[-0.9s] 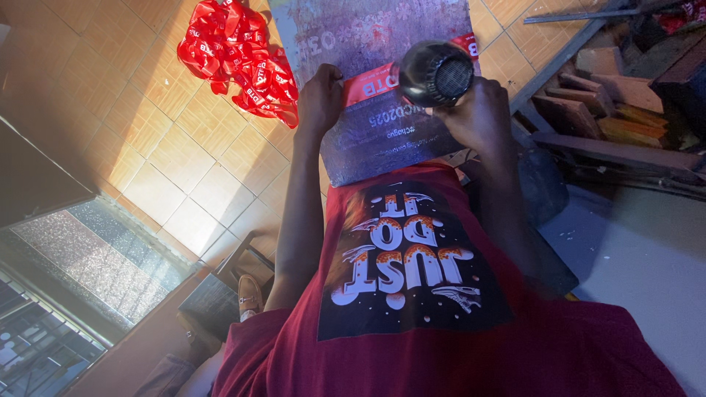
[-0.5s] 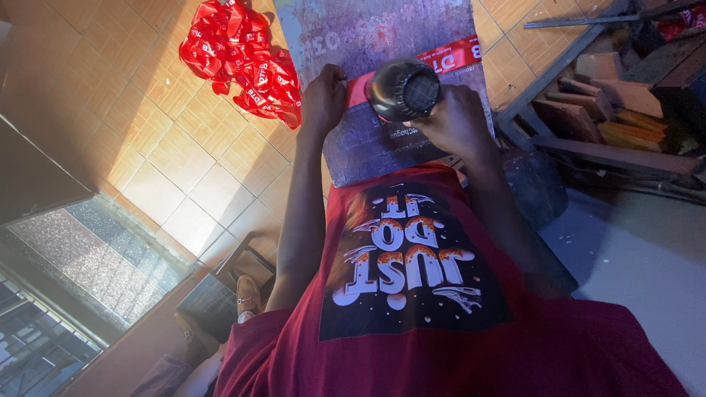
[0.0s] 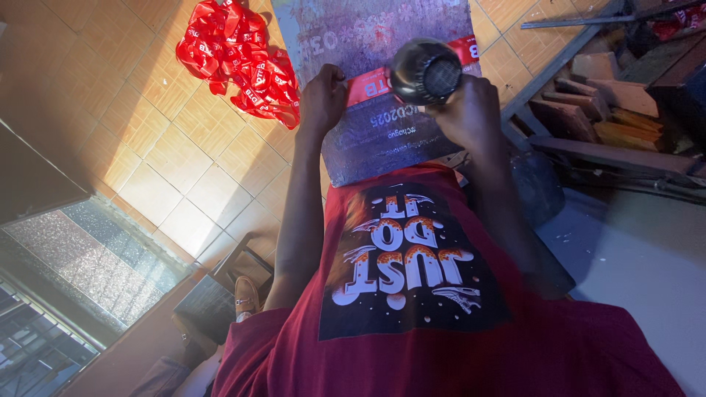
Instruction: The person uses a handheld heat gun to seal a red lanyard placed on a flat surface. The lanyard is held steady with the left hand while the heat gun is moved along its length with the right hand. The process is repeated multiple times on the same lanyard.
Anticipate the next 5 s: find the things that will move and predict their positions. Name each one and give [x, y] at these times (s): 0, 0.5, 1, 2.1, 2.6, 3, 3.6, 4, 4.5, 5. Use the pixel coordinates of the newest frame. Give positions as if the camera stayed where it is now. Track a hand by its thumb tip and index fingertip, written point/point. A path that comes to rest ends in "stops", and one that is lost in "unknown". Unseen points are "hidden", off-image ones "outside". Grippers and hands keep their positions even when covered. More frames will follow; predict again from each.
black heat gun: [426, 73] [424, 78] [467, 62] [449, 80] [421, 90] [447, 74] [435, 63] [435, 79] [452, 70] [432, 68]
red printed lanyard strip: [375, 84] [374, 82] [388, 78] [390, 82] [373, 87] [386, 84] [379, 87] stops
left hand: [340, 85]/[339, 81] [357, 80]/[347, 80] [340, 85]/[337, 82] [353, 89]/[347, 81] [350, 90]/[346, 81] [351, 89]/[347, 81] [349, 93]/[343, 84] [354, 95]/[349, 84] [339, 88]/[338, 76] [360, 94]/[358, 81]
right hand: [420, 105]/[434, 97] [419, 111]/[433, 100] [452, 98]/[473, 89] [442, 112]/[460, 106] [420, 122]/[444, 109] [436, 112]/[466, 101] [431, 99]/[452, 87] [430, 111]/[447, 97] [438, 107]/[465, 94] [423, 106]/[449, 98]

